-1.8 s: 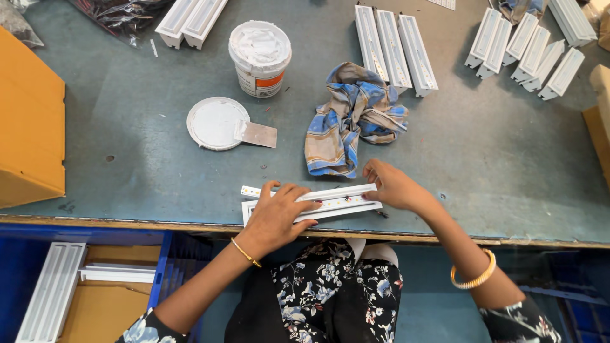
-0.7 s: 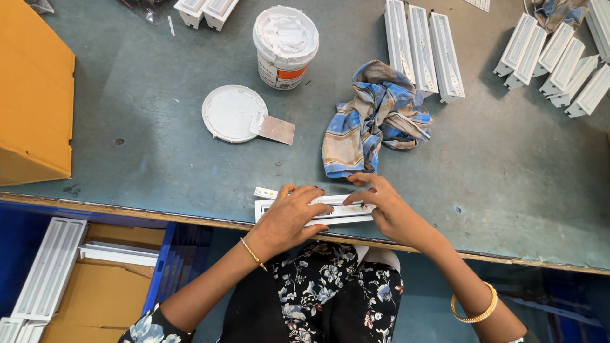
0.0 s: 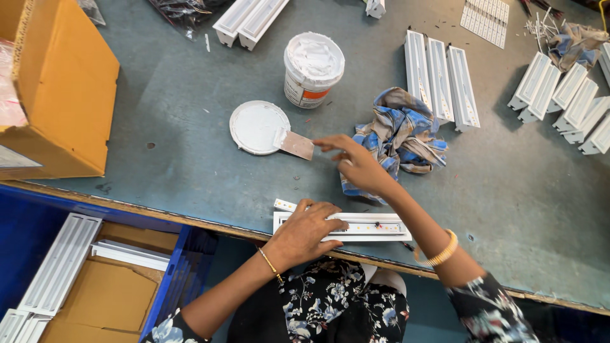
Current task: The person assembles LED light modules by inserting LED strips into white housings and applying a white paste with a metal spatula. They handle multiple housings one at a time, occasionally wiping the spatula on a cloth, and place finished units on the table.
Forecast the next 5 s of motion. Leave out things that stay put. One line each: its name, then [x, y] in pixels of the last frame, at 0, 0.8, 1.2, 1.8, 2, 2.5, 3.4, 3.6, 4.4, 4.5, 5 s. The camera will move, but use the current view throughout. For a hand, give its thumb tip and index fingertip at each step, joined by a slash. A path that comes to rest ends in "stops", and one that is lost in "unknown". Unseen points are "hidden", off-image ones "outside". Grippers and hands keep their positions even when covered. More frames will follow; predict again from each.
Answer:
white light housing: [341, 227] [348, 227] [350, 227] [359, 233] [366, 233] [396, 249] [508, 335] [461, 295] [444, 273] [441, 271] [426, 263]
white LED strip: [309, 214] [316, 214] [319, 214] [327, 219] [332, 221] [358, 237] [448, 311] [432, 293] [422, 258] [420, 258] [416, 269]
blue and beige checked cloth: [396, 141] [396, 141] [396, 141] [396, 141] [428, 160] [455, 171] [423, 163] stops
left hand: [339, 246]/[345, 228] [346, 247]/[352, 228] [350, 246]/[355, 228] [357, 252]/[361, 233] [365, 254]/[368, 236] [397, 269]/[399, 250] outside/[503, 338] [474, 336]/[481, 310] [398, 260]/[399, 232] [390, 260]/[391, 233] [396, 272]/[390, 263]
right hand: [345, 168]/[318, 144] [323, 141]/[301, 124] [327, 142]/[302, 124] [371, 140]/[360, 122] [401, 165]/[398, 148] [456, 196]/[463, 186] [484, 305]/[474, 311] [528, 311]/[525, 294] [467, 274]/[465, 250] [464, 272]/[463, 248] [455, 268]/[460, 249]

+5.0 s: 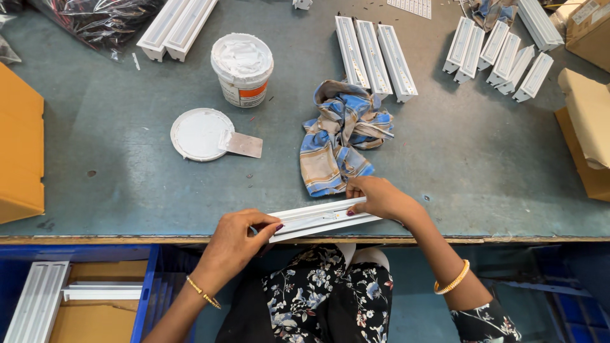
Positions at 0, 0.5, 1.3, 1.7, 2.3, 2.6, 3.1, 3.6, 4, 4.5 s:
white light housing: [326, 217] [325, 222] [327, 218] [327, 214] [329, 189] [332, 186] [333, 198] [329, 204] stops
white LED strip: [297, 221] [293, 230] [296, 224] [298, 215] [309, 188] [310, 185] [308, 196] [309, 207] [304, 210] [295, 215]
flat metal spatula: [242, 144] [242, 144] [242, 144] [242, 144] [242, 144] [242, 144] [242, 144] [242, 144] [242, 144] [255, 145]
left hand: [276, 226]/[276, 221] [271, 224]/[270, 237] [275, 233]/[277, 232] [279, 227]/[278, 224] [292, 202]/[292, 193] [294, 198]/[294, 190] [287, 207]/[289, 199] [281, 214]/[284, 218] [277, 216]/[282, 224] [266, 221]/[274, 228]
right hand: [349, 216]/[354, 198] [339, 220]/[335, 210] [344, 217]/[338, 205] [339, 212]/[334, 203] [339, 178]/[338, 169] [342, 174]/[341, 167] [345, 188]/[341, 175] [349, 192]/[341, 184] [290, 142]/[291, 141] [248, 140]/[252, 139]

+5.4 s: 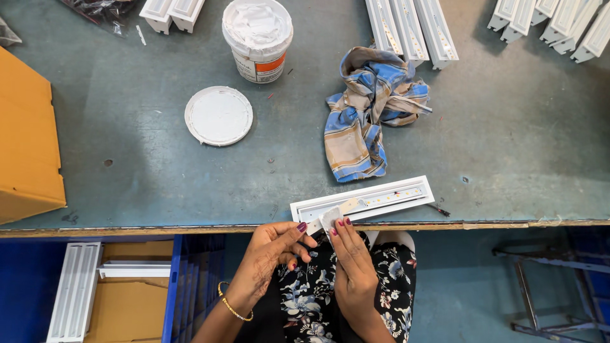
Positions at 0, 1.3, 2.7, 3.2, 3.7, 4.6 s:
white LED strip: [331, 215] [332, 218] [333, 218] [335, 221] [337, 224] [338, 230]
flat metal spatula: [333, 222] [348, 222] [340, 224] [344, 234] [350, 237] [396, 221]
left hand: [298, 226]/[310, 236] [306, 229]/[317, 232] [308, 230]/[319, 235] [311, 232]/[322, 241] [312, 232]/[323, 241] [314, 238]/[322, 244]
right hand: [342, 253]/[333, 230] [375, 241]/[359, 221] [369, 243]/[349, 228] [368, 259]/[348, 242] [378, 260]/[359, 248] [400, 242]/[398, 225]

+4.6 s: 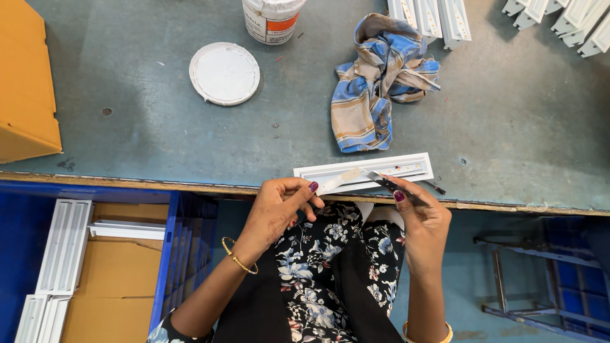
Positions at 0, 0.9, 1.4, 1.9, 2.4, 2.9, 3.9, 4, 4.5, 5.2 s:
flat metal spatula: [389, 186] [352, 177] [351, 183] [385, 177] [381, 176] [367, 191] [369, 189] [365, 192] [346, 213] [369, 201]
left hand: [313, 186]/[320, 195] [305, 179]/[312, 189] [305, 178]/[312, 191] [308, 184]/[316, 191] [314, 193]/[322, 199] [318, 196]/[326, 199] [319, 200]/[327, 205] [322, 200]/[328, 205] [326, 197]/[332, 205] [315, 194]/[323, 200]
right hand: [395, 195]/[394, 180] [366, 201]/[354, 178] [368, 213]/[353, 186] [396, 188]/[394, 170] [380, 179]/[387, 167] [365, 195]/[367, 178] [367, 193]/[370, 181] [364, 197]/[366, 183] [350, 223]/[350, 205] [372, 208]/[370, 194]

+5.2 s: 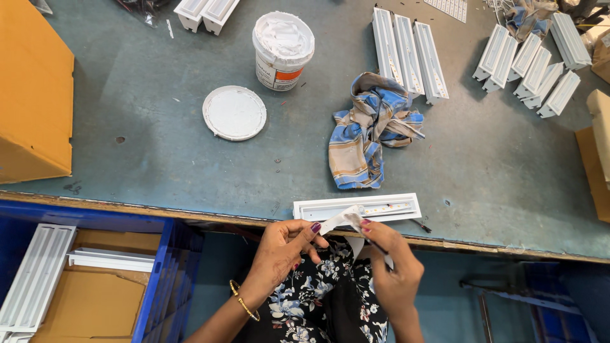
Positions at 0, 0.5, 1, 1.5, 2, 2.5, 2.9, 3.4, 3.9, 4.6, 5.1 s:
white LED strip: [338, 219] [335, 216] [333, 213] [326, 218] [323, 220] [334, 213] [339, 220] [339, 217] [340, 215] [338, 209] [335, 208]
flat metal spatula: [367, 235] [343, 241] [349, 227] [290, 133] [265, 136] stops
left hand: [315, 227]/[322, 234] [309, 221]/[316, 232] [306, 217]/[313, 228] [297, 223]/[304, 228] [294, 225]/[300, 227] [305, 219]/[306, 219] [310, 228]/[310, 226] [310, 221]/[310, 219] [308, 217]/[308, 213] stops
right hand: [371, 242]/[369, 227] [353, 258]/[354, 251] [357, 244]/[358, 238] [304, 132]/[301, 127] [301, 141]/[306, 124] [383, 247]/[372, 245] [314, 221]/[317, 205] [300, 222]/[306, 203] [314, 221]/[319, 205] [343, 263]/[333, 262] [356, 209]/[351, 203]

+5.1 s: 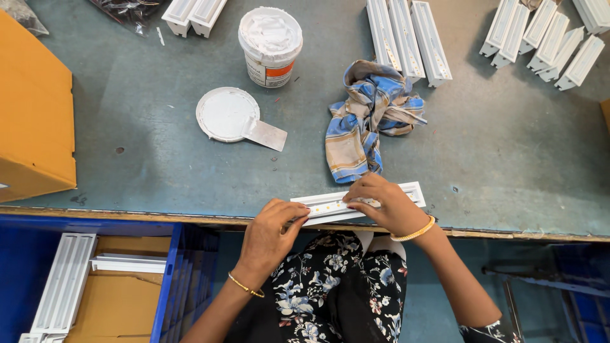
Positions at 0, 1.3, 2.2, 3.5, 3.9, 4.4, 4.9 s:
white light housing: [357, 203] [357, 203] [358, 202] [363, 199] [368, 198] stops
white LED strip: [330, 207] [331, 202] [331, 201] [344, 187] [350, 182] stops
left hand: [307, 219]/[305, 212] [306, 215]/[306, 209] [318, 228]/[322, 208] [328, 209]/[337, 189] [328, 206]/[344, 182] [330, 206]/[343, 182] [339, 203]/[357, 183]
right hand: [351, 207]/[346, 201] [365, 203]/[358, 197] [357, 203]/[358, 195] [379, 193]/[369, 182] [384, 189]/[371, 179] stops

